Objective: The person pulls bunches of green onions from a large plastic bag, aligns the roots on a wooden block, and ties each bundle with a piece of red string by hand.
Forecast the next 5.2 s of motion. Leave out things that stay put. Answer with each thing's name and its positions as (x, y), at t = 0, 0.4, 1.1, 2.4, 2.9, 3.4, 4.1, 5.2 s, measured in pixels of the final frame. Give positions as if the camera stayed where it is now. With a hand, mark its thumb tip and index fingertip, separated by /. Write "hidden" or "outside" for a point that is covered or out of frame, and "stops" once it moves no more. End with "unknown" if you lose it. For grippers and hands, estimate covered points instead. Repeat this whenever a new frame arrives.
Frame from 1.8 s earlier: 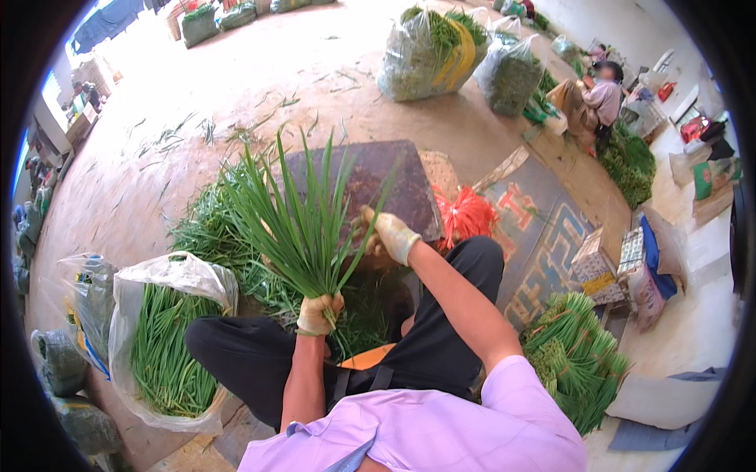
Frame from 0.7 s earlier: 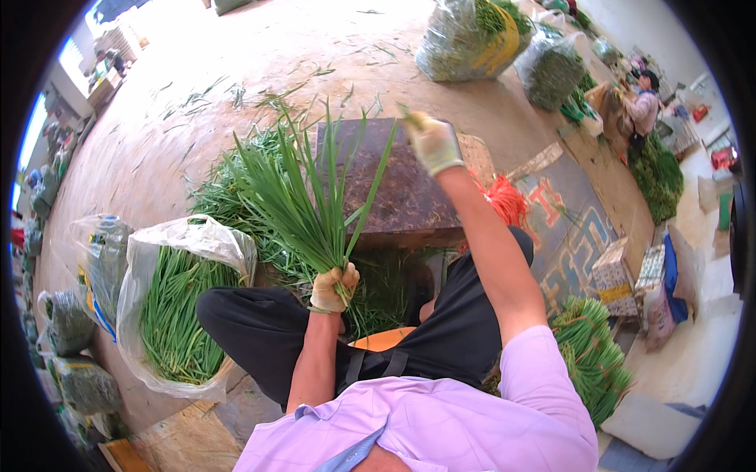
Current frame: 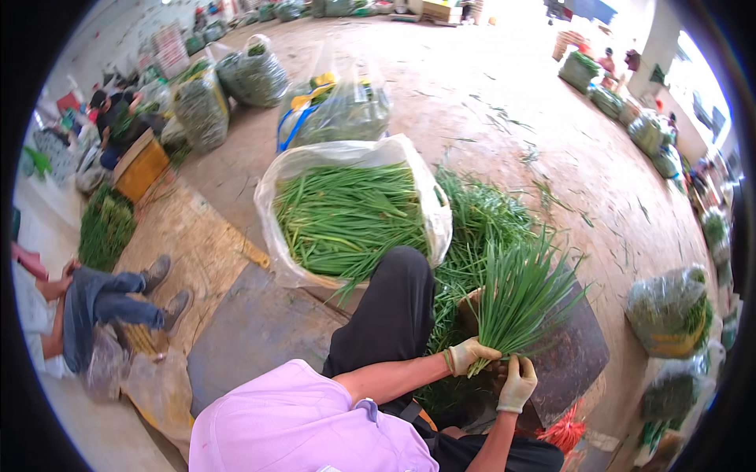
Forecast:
bunch of green onions: (515, 307) (503, 286) (515, 289) (498, 281) (507, 287) (504, 300) (500, 303) (544, 350)
left hand: (497, 350)/(503, 346) (493, 329)/(497, 331) (491, 332)/(497, 336) (490, 325)/(498, 322) (494, 335)/(502, 332) (491, 341)/(502, 344) (490, 339)/(499, 338) (485, 378)/(493, 348)
right hand: (514, 354)/(511, 353) (531, 381)/(536, 379) (522, 356)/(520, 351) (540, 354)/(534, 354) (570, 324)/(559, 328) (527, 321)/(528, 318) (484, 360)/(488, 356) (494, 352)/(501, 348)

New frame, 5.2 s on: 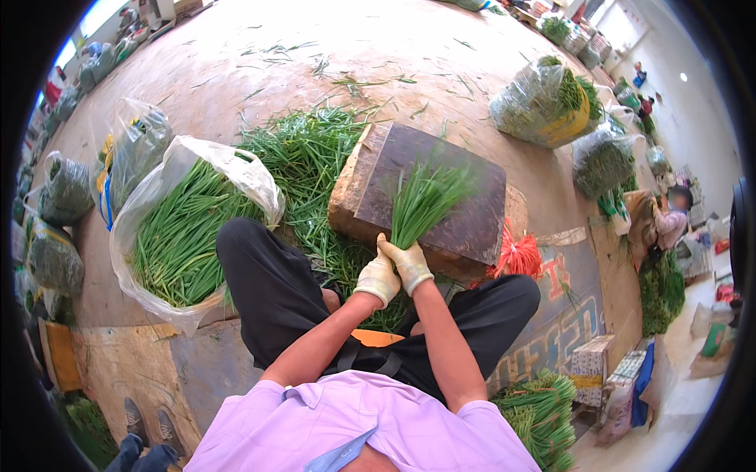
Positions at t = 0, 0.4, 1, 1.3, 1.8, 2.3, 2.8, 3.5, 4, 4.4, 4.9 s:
bunch of green onions: (419, 206) (410, 223) (433, 164) (389, 184) (429, 151) (340, 188) (297, 189) (291, 192) (302, 193) (284, 187) (292, 190)
left hand: (389, 269)/(374, 239) (382, 270)/(369, 249) (445, 200)/(431, 159) (433, 192)/(418, 165) (404, 194)/(387, 156) (359, 190)/(363, 180) (287, 165)/(291, 158) (267, 163)/(271, 164) (273, 166)/(278, 167) (253, 165)/(259, 164) (269, 162)/(274, 161)
right hand: (370, 243)/(378, 234) (392, 250)/(387, 240) (400, 205)/(397, 184) (419, 174)/(401, 167) (411, 199)/(401, 187) (373, 273)/(366, 264) (367, 225)/(372, 212) (385, 264)/(387, 262) (383, 211)/(395, 194) (379, 227)/(379, 225) (382, 231)/(380, 229)

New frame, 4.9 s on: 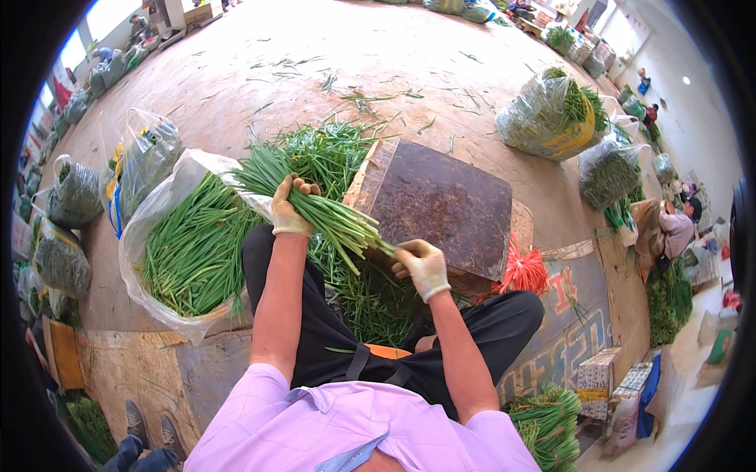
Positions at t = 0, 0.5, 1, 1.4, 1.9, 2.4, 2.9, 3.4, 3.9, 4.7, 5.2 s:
bunch of green onions: (310, 205) (311, 195) (304, 209) (303, 216) (311, 205) (300, 210) (414, 160) (456, 182) (441, 223) (468, 207) (465, 215)
left hand: (287, 178)/(293, 176) (297, 175)/(301, 174) (274, 183)/(280, 182) (281, 186)/(289, 182) (297, 183)/(307, 180) (285, 189)/(292, 182) (431, 197)/(420, 176) (443, 206)/(428, 174) (398, 241)/(393, 230) (400, 253)/(395, 249) (456, 255)/(440, 234)
right hand: (396, 247)/(394, 245) (474, 243)/(474, 238) (395, 265)/(400, 239) (358, 280)/(351, 261) (367, 267)/(362, 246) (365, 243)/(371, 212) (415, 217)/(430, 187) (427, 219)/(431, 217) (424, 230)/(422, 239) (446, 211)/(447, 218) (458, 222)/(453, 225)

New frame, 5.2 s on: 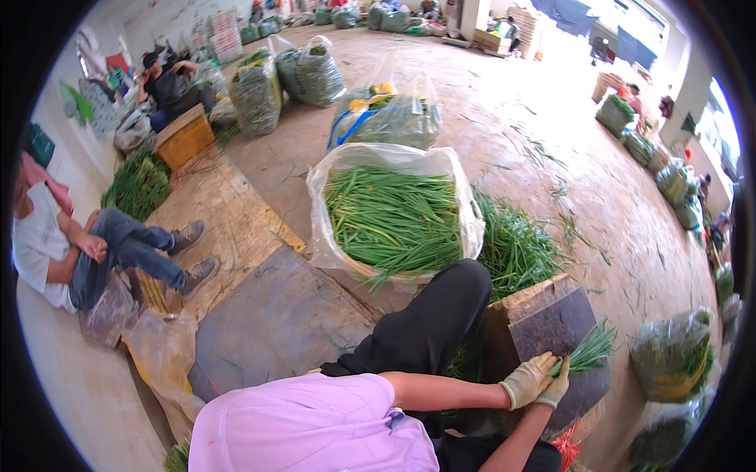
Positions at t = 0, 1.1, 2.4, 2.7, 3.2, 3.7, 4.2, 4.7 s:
bunch of green onions: (579, 356) (506, 300) (521, 298) (516, 292) (558, 339) (571, 354) stops
piece of red string: hidden hidden (565, 391) (550, 375) (549, 380) (552, 386) stops
left hand: (551, 378)/(555, 355) (512, 312)/(512, 312) (524, 323)/(527, 316) (522, 321)/(523, 314) (555, 361)/(553, 358) (557, 375)/(563, 347) (476, 255)/(480, 244) (369, 186)/(372, 179)
right hand: (568, 358)/(563, 358) outside/(536, 471) (569, 401)/(568, 401) (542, 380)/(542, 378) (549, 377)/(557, 379) (560, 387)/(569, 390) (554, 371)/(559, 363) (509, 356)/(515, 343)

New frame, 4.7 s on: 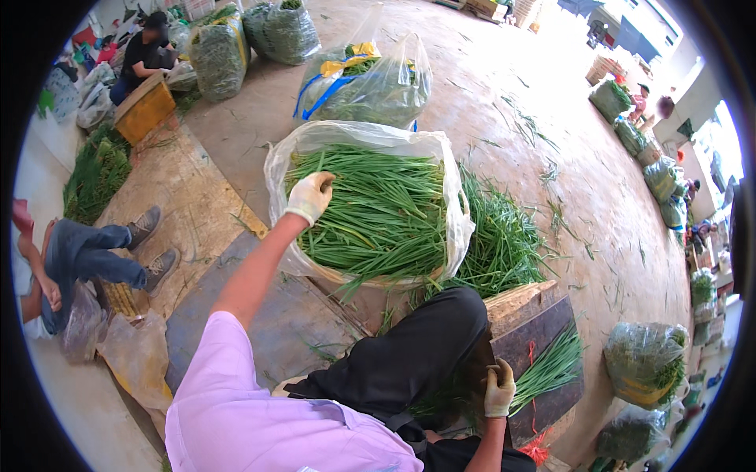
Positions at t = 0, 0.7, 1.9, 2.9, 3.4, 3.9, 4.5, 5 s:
bunch of green onions: hidden hidden (396, 211) (527, 316) (543, 331) (506, 325) (509, 304) (513, 313)
left hand: (331, 187)/(334, 178) (407, 191)/(408, 154) (386, 213)/(399, 202) (382, 192)/(375, 162) (510, 354)/(521, 360) (513, 324)/(520, 332) (513, 326)/(521, 314) (517, 327)/(525, 320)
right hand: (491, 372)/(498, 360) (482, 386)/(488, 376) (401, 228)/(412, 195) (528, 349)/(535, 344) (507, 392)/(504, 378) (484, 384)/(501, 355) (499, 338)/(516, 325) (515, 340)/(520, 332)

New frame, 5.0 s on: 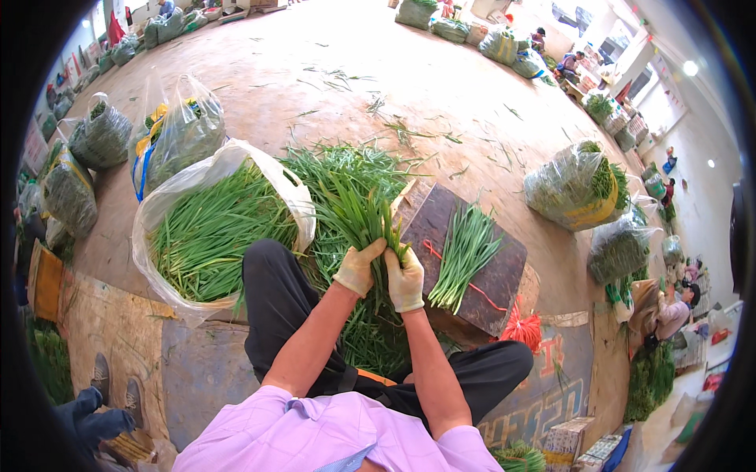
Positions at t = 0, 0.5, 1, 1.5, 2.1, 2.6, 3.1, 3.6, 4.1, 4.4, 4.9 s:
bunch of green onions: (369, 230) (303, 199) (414, 226) (454, 239) (410, 219) (450, 227) (461, 218) (346, 239) (308, 235) (300, 226) (299, 231)
left hand: (378, 238)/(387, 228) (274, 160)/(283, 175) (397, 260)/(391, 248) (392, 318)/(382, 303) (400, 239)/(381, 182) (402, 279)/(397, 256) (372, 274)/(354, 229) (349, 221)/(361, 210) (302, 193)/(310, 190) (279, 182)/(293, 178) (275, 180)/(288, 178)
right hand: (390, 250)/(389, 241) (373, 341)/(377, 333) (409, 205)/(396, 203) (482, 189)/(467, 207) (411, 193)/(399, 196) (475, 182)/(457, 213) (468, 165)/(450, 192) (359, 268)/(374, 219) (369, 321)/(373, 318) (385, 280)/(393, 268) (370, 326)/(371, 321)

